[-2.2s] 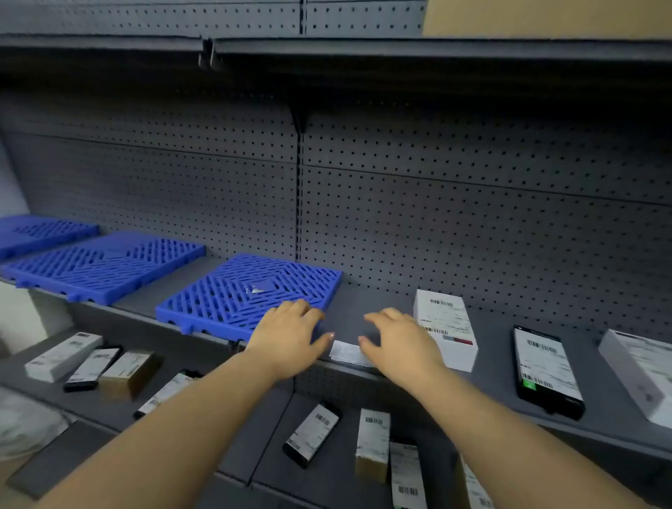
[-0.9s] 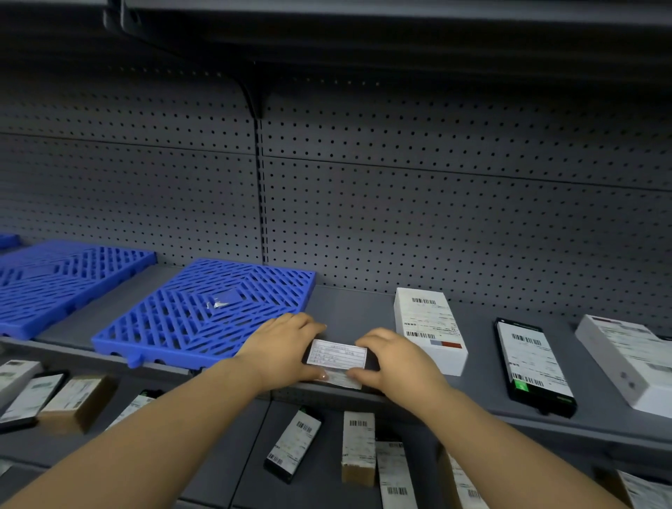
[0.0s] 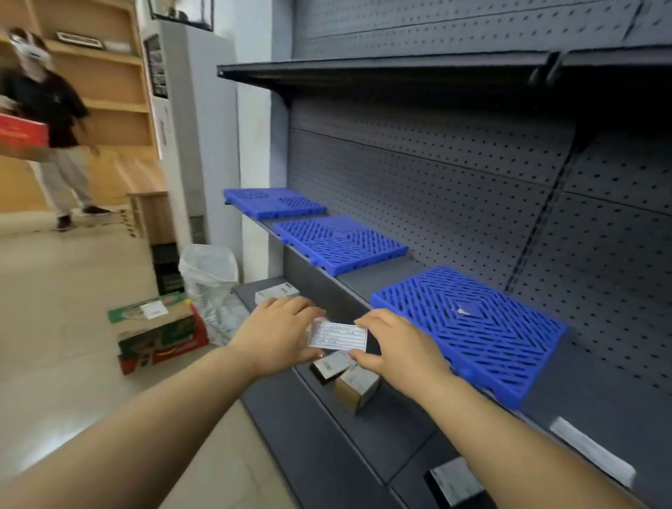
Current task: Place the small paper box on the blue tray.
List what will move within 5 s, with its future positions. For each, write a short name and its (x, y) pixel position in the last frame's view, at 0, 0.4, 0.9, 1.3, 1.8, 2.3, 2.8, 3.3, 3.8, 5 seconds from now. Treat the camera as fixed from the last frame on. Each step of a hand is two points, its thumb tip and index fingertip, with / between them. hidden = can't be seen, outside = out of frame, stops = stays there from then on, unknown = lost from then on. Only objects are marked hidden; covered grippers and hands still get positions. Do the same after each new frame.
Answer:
white printed paper label: (338, 336) (165, 277) (105, 235) (146, 192) (224, 184) (249, 200) stops
left hand: (326, 354)/(326, 310) (153, 289)/(159, 260) (96, 241)/(101, 221) (139, 196)/(143, 181) (220, 188)/(231, 179) (244, 202)/(259, 197) (244, 190)/(267, 192) (280, 227)/(303, 226) (325, 396)/(368, 401) outside
right hand: (348, 346)/(350, 314) (170, 286)/(179, 258) (107, 240)/(112, 219) (149, 199)/(154, 188) (225, 189)/(235, 181) (246, 204)/(259, 200) (257, 196)/(271, 193) (285, 231)/(303, 232) (306, 410)/(345, 430) outside

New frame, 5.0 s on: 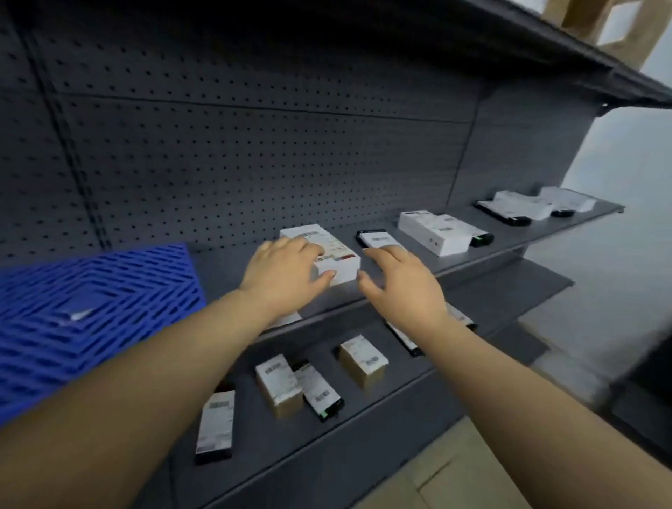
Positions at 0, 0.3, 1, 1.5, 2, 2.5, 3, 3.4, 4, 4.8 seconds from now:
white printed paper label: (286, 319) (286, 319) (276, 317) (281, 313) (286, 304) (138, 405) hidden hidden hidden outside
left hand: (335, 268)/(323, 247) (277, 290)/(255, 268) (278, 326)/(260, 301) (281, 326)/(263, 298) (276, 316)/(261, 290) (127, 433)/(91, 393) unknown
right hand: (360, 269)/(367, 247) (306, 284)/(303, 261) (286, 328)/(279, 301) (292, 319)/(283, 295) (298, 318)/(284, 274) (162, 413)/(131, 356) unknown

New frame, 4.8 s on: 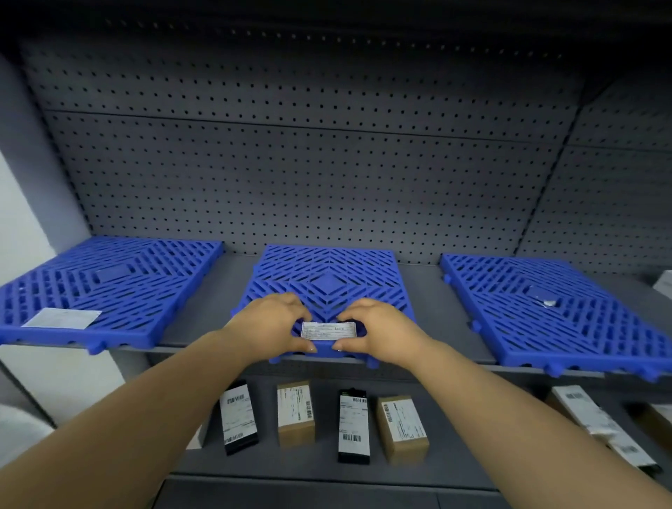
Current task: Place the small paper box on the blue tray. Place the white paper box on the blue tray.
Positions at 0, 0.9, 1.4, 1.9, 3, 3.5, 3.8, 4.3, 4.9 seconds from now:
white printed paper label: outside outside outside outside outside outside outside outside (618, 341)
left hand: (317, 347)/(313, 317) (525, 345)/(508, 313) outside outside outside outside outside outside/(662, 327) (606, 348)/(579, 313)
right hand: (333, 345)/(336, 313) (564, 357)/(575, 335) outside outside outside outside outside outside (619, 353)/(599, 321)

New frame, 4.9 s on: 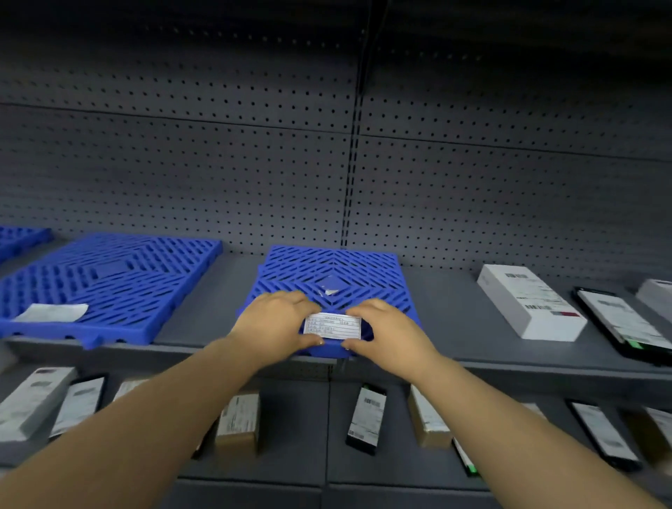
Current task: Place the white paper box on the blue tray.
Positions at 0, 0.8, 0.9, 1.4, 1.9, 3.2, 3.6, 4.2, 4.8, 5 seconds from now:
white printed paper label: (333, 326) (333, 334) (333, 333) (337, 338) (341, 343) stops
white box with barcode label: (530, 301) (530, 301) (530, 301) (530, 301) (530, 301) (530, 301) (530, 301) (532, 298) (619, 272) (635, 276)
white box with red-striped barcode label: (657, 297) (657, 297) (657, 297) (657, 297) (657, 297) (657, 297) (657, 297) (657, 297) (657, 297) outside
left hand: (327, 334)/(324, 300) (330, 337)/(324, 309) (329, 328)/(325, 305) (364, 312)/(354, 292) (567, 426)/(528, 384) outside (610, 301)/(566, 279) (579, 312)/(542, 284) (667, 288)/(631, 262) outside/(648, 265)
right hand: (341, 340)/(341, 308) (345, 348)/(350, 310) (343, 342)/(348, 304) (415, 332)/(428, 307) outside outside outside/(663, 286) (622, 297)/(609, 281) outside outside

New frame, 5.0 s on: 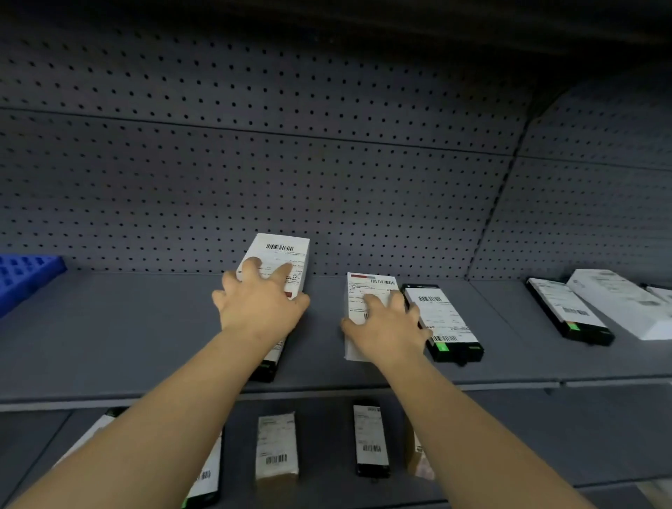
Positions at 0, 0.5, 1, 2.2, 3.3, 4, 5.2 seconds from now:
white box with barcode label: (272, 273) (243, 289) outside hidden outside outside outside
white box with red-striped barcode label: (373, 312) (352, 293) (38, 333) hidden outside outside outside
left hand: (302, 289)/(285, 258) (282, 301)/(256, 272) outside unknown
right hand: (343, 317)/(367, 293) (323, 321)/(340, 283) outside/(13, 329) unknown

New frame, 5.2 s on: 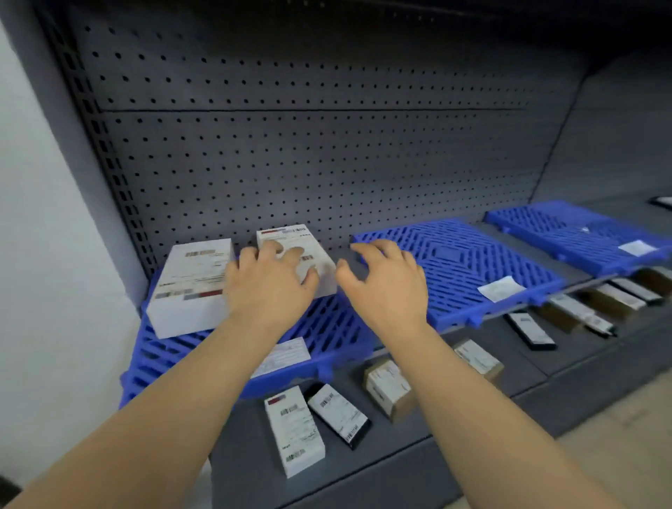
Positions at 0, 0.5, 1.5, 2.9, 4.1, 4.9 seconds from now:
left hand: (314, 265)/(299, 244) (645, 305)/(621, 273) outside outside outside outside
right hand: (342, 261)/(353, 242) outside outside outside outside outside

